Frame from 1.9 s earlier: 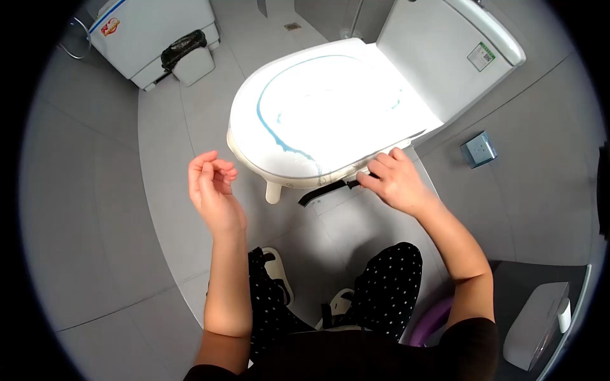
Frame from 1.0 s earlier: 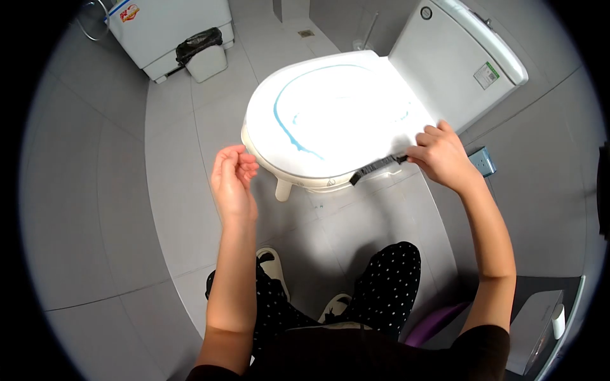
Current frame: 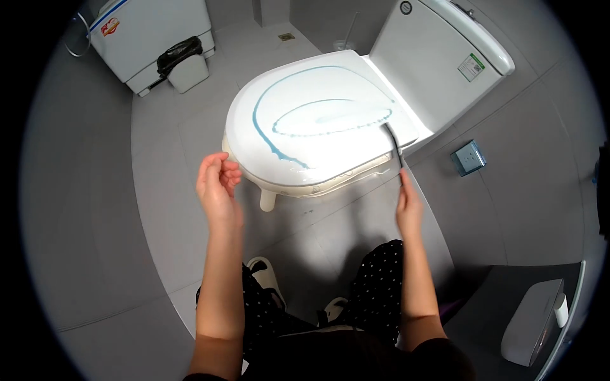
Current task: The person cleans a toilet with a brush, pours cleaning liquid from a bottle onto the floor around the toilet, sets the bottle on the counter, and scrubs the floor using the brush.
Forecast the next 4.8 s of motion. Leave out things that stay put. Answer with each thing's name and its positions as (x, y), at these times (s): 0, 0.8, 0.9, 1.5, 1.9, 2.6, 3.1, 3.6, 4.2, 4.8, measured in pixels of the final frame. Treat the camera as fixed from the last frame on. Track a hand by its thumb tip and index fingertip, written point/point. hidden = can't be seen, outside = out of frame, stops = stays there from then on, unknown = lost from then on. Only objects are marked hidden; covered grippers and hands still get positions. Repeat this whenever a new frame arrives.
black narrow cleaning brush: (396, 147) (401, 137) (367, 138) (306, 140) (323, 119) (305, 158) (266, 132) (245, 128) (274, 100) (330, 82)
left hand: (215, 156)/(227, 152) (207, 160)/(219, 157) (208, 160)/(221, 157) (217, 162)/(227, 159) (202, 167)/(215, 163) (182, 172)/(198, 166) (179, 172)/(195, 166) (173, 172)/(188, 165) (170, 171)/(186, 165) (175, 169)/(191, 162)
right hand: (403, 185)/(404, 168) (414, 168)/(413, 152) (386, 174)/(383, 154) (337, 173)/(328, 154) (343, 151)/(339, 137) (344, 175)/(332, 163) (303, 138)/(293, 133) (281, 129)/(269, 123) (302, 113)/(297, 106) (343, 100)/(342, 95)

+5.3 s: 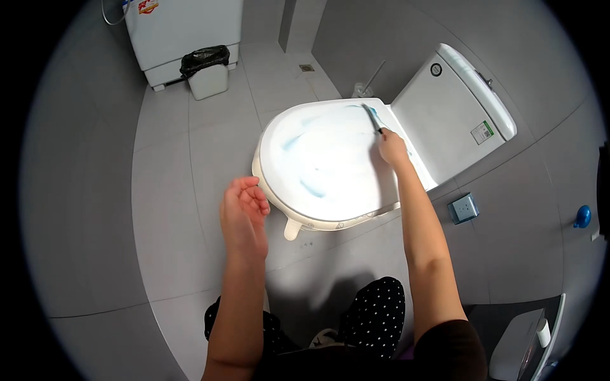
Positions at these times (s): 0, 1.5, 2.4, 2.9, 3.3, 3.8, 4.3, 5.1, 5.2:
black narrow cleaning brush: (374, 119) (298, 163) (300, 114) (386, 107) (382, 118) (368, 105) (379, 113) (402, 130) (392, 130)
left hand: (234, 179)/(253, 177) (221, 175)/(239, 173) (220, 170)/(238, 170) (234, 168)/(249, 168) (239, 170)/(256, 172) (254, 172)/(267, 173) (247, 171)/(263, 172) (254, 173)/(273, 175) (253, 173)/(272, 175)
right hand: (383, 134)/(380, 130) (327, 184)/(321, 172) (321, 120)/(314, 118) (399, 119)/(394, 121) (390, 134)/(389, 129) (376, 115)/(374, 114) (390, 127)/(389, 125) (406, 143)/(405, 144) (403, 147)/(401, 147)

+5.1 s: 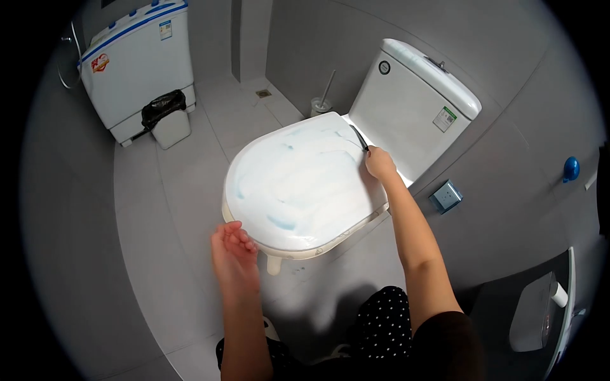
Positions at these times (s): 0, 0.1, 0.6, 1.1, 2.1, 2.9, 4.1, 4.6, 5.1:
black narrow cleaning brush: (361, 139) (350, 142) (366, 151) (378, 178) (406, 211) (397, 194) (385, 188) (345, 179) (362, 163)
left hand: (219, 224)/(236, 223) (218, 225)/(235, 223) (223, 223)/(239, 223) (223, 224)/(240, 223) (242, 229)/(257, 232) (236, 228)/(252, 230) (228, 232)/(244, 228) (223, 233)/(233, 227) (216, 236)/(227, 231)
right hand: (369, 151)/(368, 151) (365, 156)/(364, 156) (377, 168)/(375, 167) (396, 193)/(394, 189) (406, 238)/(406, 227) (404, 222)/(403, 208) (395, 215)/(394, 200) (360, 206)/(355, 195) (373, 183)/(370, 176)

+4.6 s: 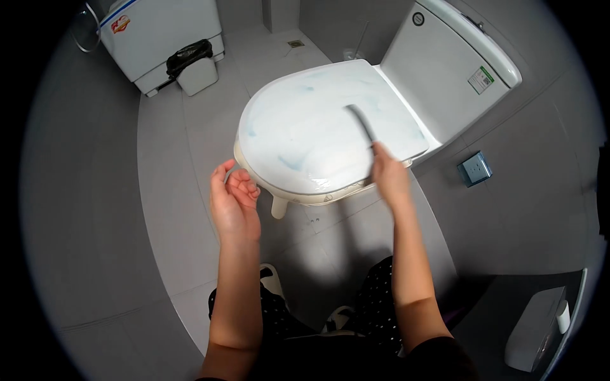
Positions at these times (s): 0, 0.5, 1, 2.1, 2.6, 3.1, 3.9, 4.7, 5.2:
black narrow cleaning brush: (365, 125) (386, 111) (357, 96) (333, 79) (279, 116) (324, 183) (336, 148) (283, 164) (343, 191)
left hand: (220, 164)/(232, 160) (212, 168)/(225, 164) (212, 168)/(226, 164) (209, 167)/(221, 163) (195, 165)/(210, 160) (190, 178)/(202, 169) (201, 168)/(215, 162) (207, 163)/(221, 160) (199, 169)/(214, 165)
right hand: (378, 155)/(375, 144) (395, 133)/(394, 126) (371, 117)/(369, 111) (348, 96)/(345, 90) (308, 122)/(302, 117) (363, 185)/(344, 177) (363, 177)/(356, 162) (314, 187)/(306, 173) (377, 216)/(365, 198)

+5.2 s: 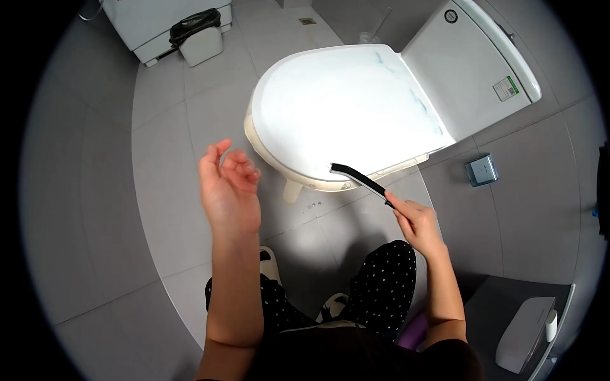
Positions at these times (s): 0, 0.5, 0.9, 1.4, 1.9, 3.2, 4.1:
black narrow cleaning brush: (366, 181) (360, 190) (312, 150) (363, 51) (340, 41) (413, 88) (447, 82)
left hand: (212, 146)/(229, 142) (205, 153)/(221, 147) (203, 152)/(219, 146) (230, 123)/(245, 120) (234, 128)/(242, 125) (481, 31)/(475, 41) (448, 47)/(450, 59)
right hand: (398, 210)/(389, 191) (404, 208)/(386, 193) (364, 171)/(344, 151) (376, 56)/(375, 56) (356, 49)/(357, 59) (414, 109)/(415, 101) (458, 99)/(452, 99)

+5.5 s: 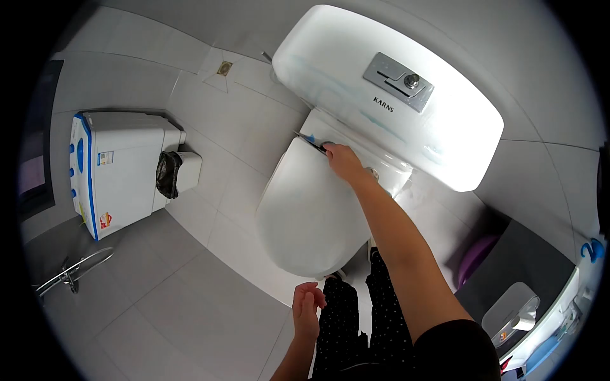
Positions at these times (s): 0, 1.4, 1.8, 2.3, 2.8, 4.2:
black narrow cleaning brush: (314, 144) (336, 137) (351, 148) (330, 156) (339, 155) (348, 165)
left hand: (309, 289)/(317, 284) (303, 293)/(311, 287) (310, 293)/(316, 285) (318, 296)/(324, 288) (321, 296)/(326, 289) (320, 287)/(326, 281)
right hand: (330, 149)/(327, 148) (357, 160)/(350, 146) (372, 169)/(367, 156) (347, 161)/(342, 153) (361, 166)/(357, 158) (371, 175)/(366, 171)

